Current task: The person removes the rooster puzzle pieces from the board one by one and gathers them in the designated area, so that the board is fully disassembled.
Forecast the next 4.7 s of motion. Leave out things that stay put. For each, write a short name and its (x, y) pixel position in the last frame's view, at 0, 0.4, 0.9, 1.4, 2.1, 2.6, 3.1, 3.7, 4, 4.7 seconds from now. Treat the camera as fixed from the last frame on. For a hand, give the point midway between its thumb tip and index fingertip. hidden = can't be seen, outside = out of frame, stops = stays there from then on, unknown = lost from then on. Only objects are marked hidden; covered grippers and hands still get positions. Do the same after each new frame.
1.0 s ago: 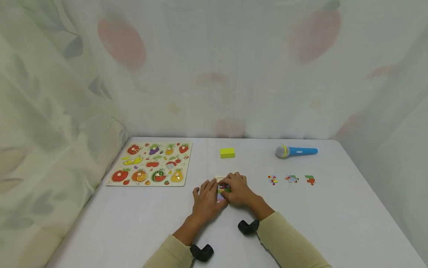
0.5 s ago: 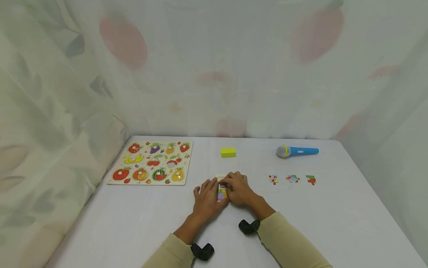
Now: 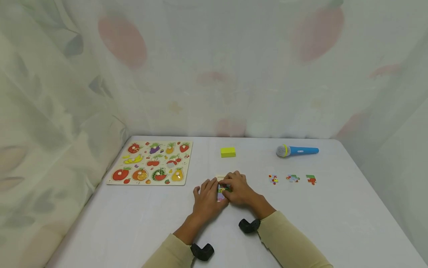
dark purple, green and yellow jigsaw piece: (222, 189) (224, 187) (240, 180) (268, 183) (281, 193) (281, 196) stops
right hand: (216, 189) (218, 186) (236, 179) (264, 183) (278, 191) (278, 193) (277, 189) (264, 178) (255, 176) (231, 176)

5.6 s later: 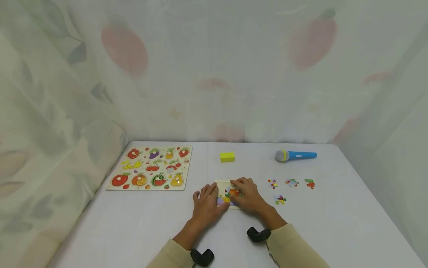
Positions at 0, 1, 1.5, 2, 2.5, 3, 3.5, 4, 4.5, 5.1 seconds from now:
multicolored green and orange center jigsaw piece: (229, 194) (230, 193) (230, 193) (229, 192) (231, 189) (249, 186) (271, 186) (292, 189) (300, 195) (300, 200)
right hand: (225, 189) (227, 190) (225, 191) (224, 190) (227, 187) (246, 185) (269, 186) (292, 190) (300, 195) (300, 199)

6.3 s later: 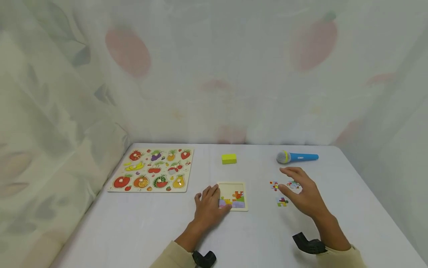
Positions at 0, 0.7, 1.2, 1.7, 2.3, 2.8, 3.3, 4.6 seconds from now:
right hand: (276, 179) (242, 179) (235, 184) (233, 191) (231, 197) (231, 198) (233, 196) (235, 190)

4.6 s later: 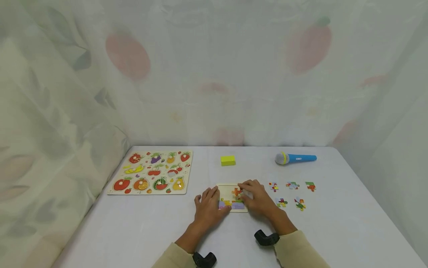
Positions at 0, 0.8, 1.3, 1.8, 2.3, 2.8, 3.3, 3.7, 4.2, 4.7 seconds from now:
orange and red jigsaw piece: (238, 193) (267, 189) (290, 190) (306, 194) (312, 200) (315, 203) stops
right hand: (235, 191) (266, 189) (290, 190) (307, 195) (314, 200) (319, 202) (317, 197) (300, 188) (275, 184) (249, 184)

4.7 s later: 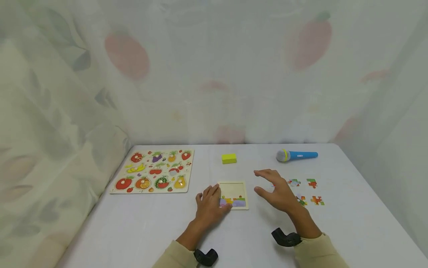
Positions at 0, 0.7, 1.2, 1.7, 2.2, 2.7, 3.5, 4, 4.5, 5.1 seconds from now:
lilac and yellow corner jigsaw piece: (223, 202) (223, 202) (223, 202) (223, 202) (223, 202) (223, 202) (223, 201) (223, 201) (230, 197) (252, 196)
right hand: (250, 182) (229, 188) (223, 192) (220, 197) (220, 200) (221, 200) (219, 199) (218, 199) (226, 193) (251, 194)

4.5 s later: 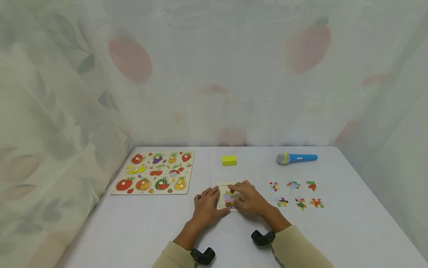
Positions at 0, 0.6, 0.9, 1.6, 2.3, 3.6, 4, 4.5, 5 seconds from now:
lilac and yellow corner jigsaw piece: (229, 198) (252, 197) (265, 201) (288, 213) (288, 220) hidden (288, 220) stops
right hand: (226, 195) (251, 195) (263, 200) (287, 210) (287, 218) (236, 194) (230, 196) (228, 200) (228, 206)

